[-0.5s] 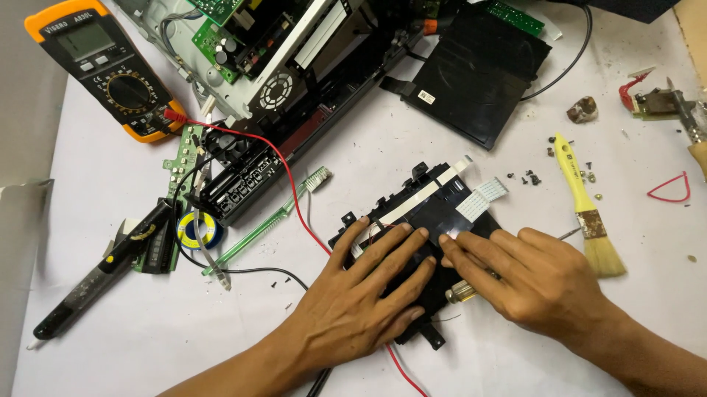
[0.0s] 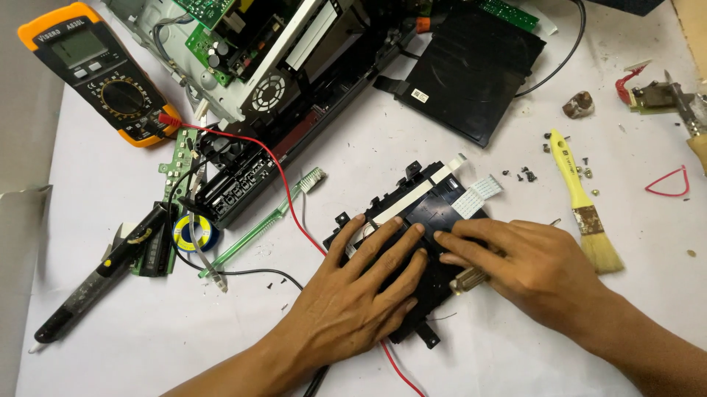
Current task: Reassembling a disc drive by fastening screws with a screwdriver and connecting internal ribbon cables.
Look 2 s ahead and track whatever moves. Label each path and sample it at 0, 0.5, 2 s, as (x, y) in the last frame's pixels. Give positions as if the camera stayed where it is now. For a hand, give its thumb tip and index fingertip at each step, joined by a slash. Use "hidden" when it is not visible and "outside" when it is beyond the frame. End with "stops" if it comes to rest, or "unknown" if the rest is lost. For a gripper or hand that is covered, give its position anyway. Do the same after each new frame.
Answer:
screwdriver with translucent amber handle: (471, 279) (488, 256) (481, 261)
left hand: (412, 299)/(424, 259) (415, 301)/(426, 260) (413, 306)/(438, 272)
right hand: (462, 255)/(440, 234) (455, 254)/(453, 214) (458, 264)/(447, 222)

